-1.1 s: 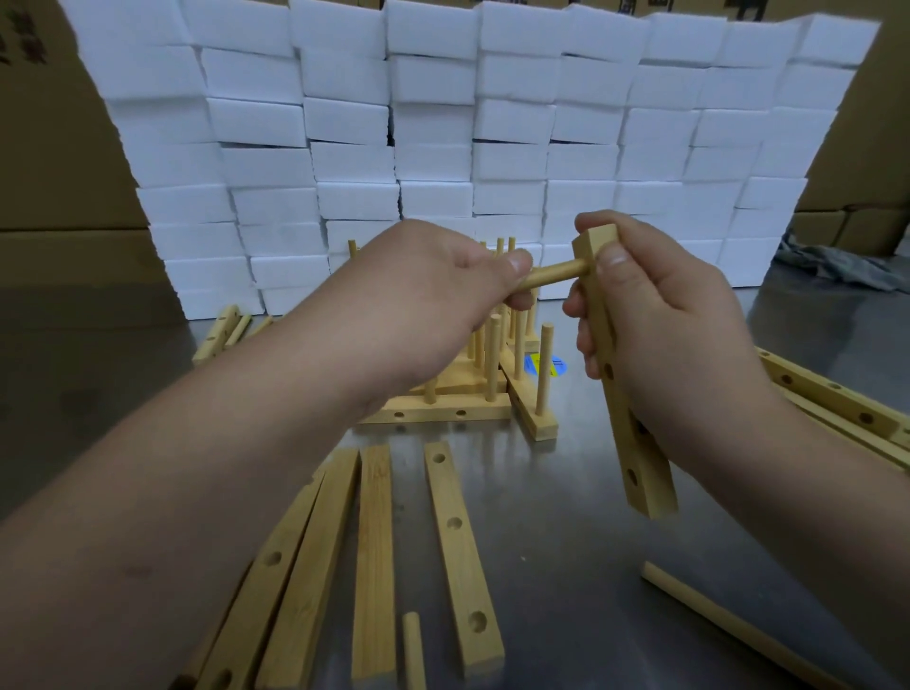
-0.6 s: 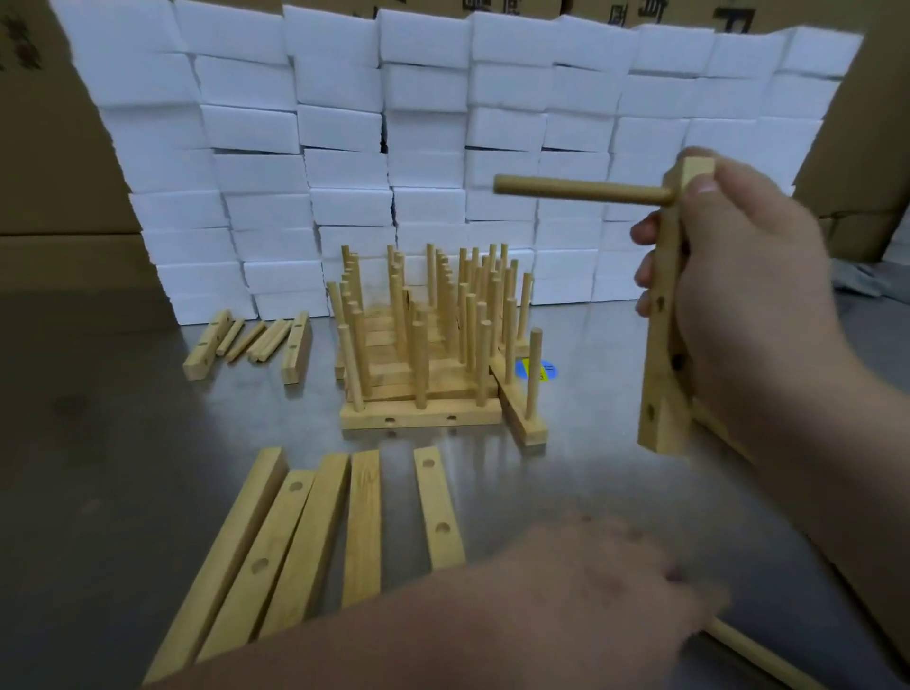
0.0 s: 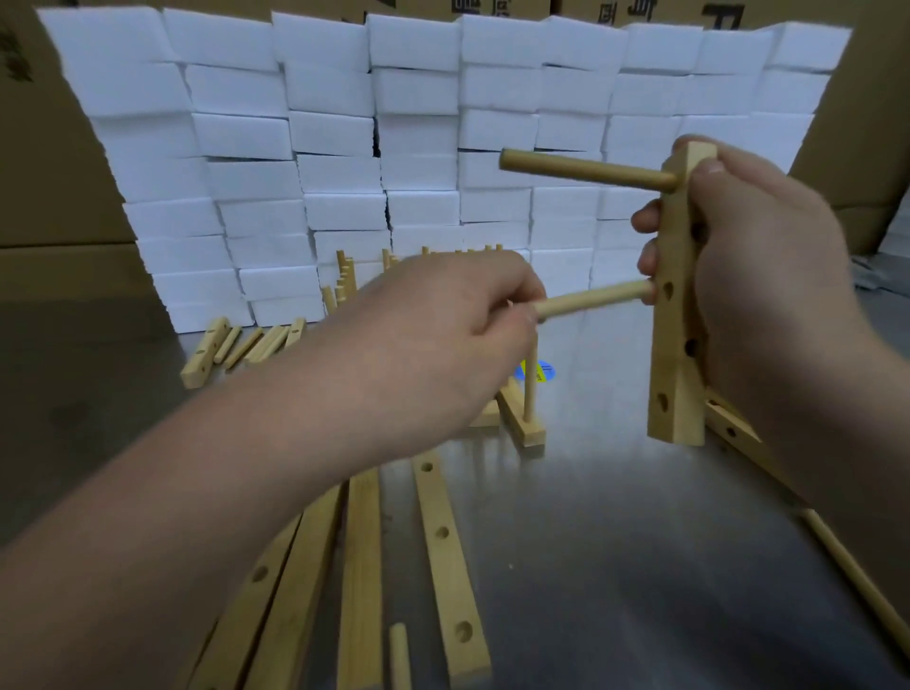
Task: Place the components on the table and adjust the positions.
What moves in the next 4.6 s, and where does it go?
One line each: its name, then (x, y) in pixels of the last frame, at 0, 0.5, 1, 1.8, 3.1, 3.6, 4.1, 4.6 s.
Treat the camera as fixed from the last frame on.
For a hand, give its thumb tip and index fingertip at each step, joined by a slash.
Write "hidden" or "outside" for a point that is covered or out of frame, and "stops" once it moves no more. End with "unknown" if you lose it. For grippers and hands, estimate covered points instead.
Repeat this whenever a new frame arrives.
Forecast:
wooden block with holes: (682, 294) (664, 312) (638, 332) (637, 323) (597, 263) (599, 268) (599, 269) (592, 265)
round wooden stick: (587, 171) (564, 191) (529, 218) (521, 223) (503, 168) (500, 166) (502, 165) (484, 173)
round wooden stick: (572, 303) (574, 319) (548, 329) (552, 328) (510, 248) (511, 248) (510, 248) (501, 259)
round wooden stick: (400, 662) (400, 662) (400, 662) (400, 662) (595, 377) (524, 334) (529, 350) (525, 367)
left hand: (549, 309)/(555, 345) (579, 315)/(580, 340) (568, 321)/(566, 344) (566, 292)/(562, 358) (550, 398)/(556, 383) (484, 320)/(504, 339) (519, 346)/(538, 342) (526, 362)/(513, 386)
right hand: (700, 161)/(643, 143) (667, 179)/(615, 180) (632, 196)/(587, 176) (628, 185)/(592, 154) (584, 245)/(565, 269) (588, 243)/(565, 264) (590, 245)/(567, 274) (582, 241)/(564, 270)

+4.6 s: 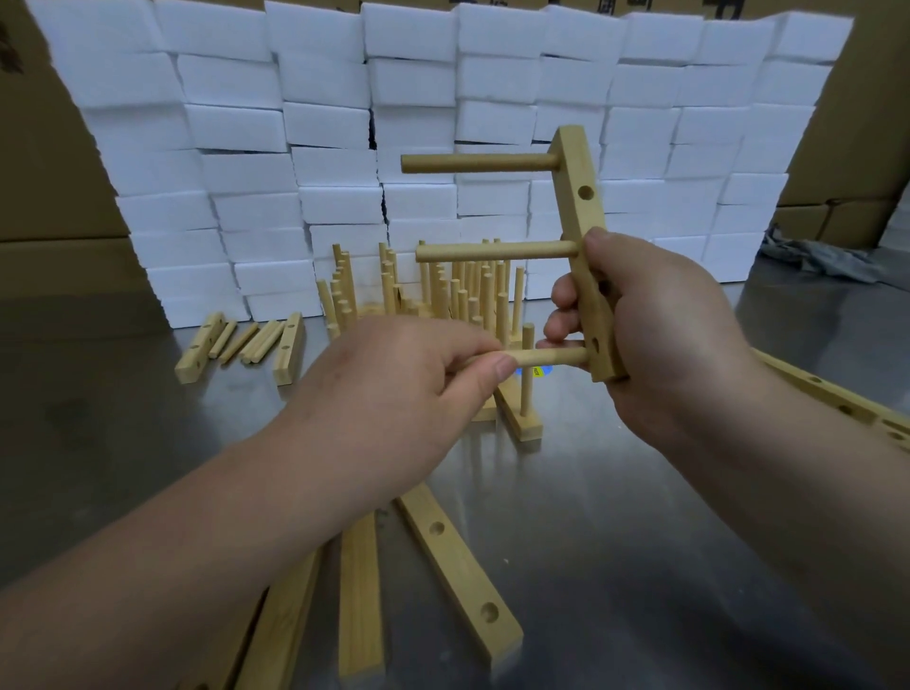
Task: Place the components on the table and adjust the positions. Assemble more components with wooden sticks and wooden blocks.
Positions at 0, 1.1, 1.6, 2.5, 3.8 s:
wooden block with holes: (589, 256) (579, 261) (567, 278) (588, 392) (539, 400)
round wooden stick: (479, 162) (467, 158) (474, 170) (579, 302) (515, 308)
round wooden stick: (496, 250) (486, 252) (481, 259) (584, 332) (527, 334)
round wooden stick: (519, 359) (517, 357) (504, 364) (598, 368) (550, 368)
left hand: (521, 354)/(509, 379) (526, 358)/(530, 380) (519, 327)/(518, 355) (539, 402)/(515, 414) (548, 427)/(522, 438)
right hand: (578, 232)/(560, 261) (572, 233)/(546, 262) (529, 276)/(535, 257) (597, 387)/(607, 405) (554, 408)/(506, 380)

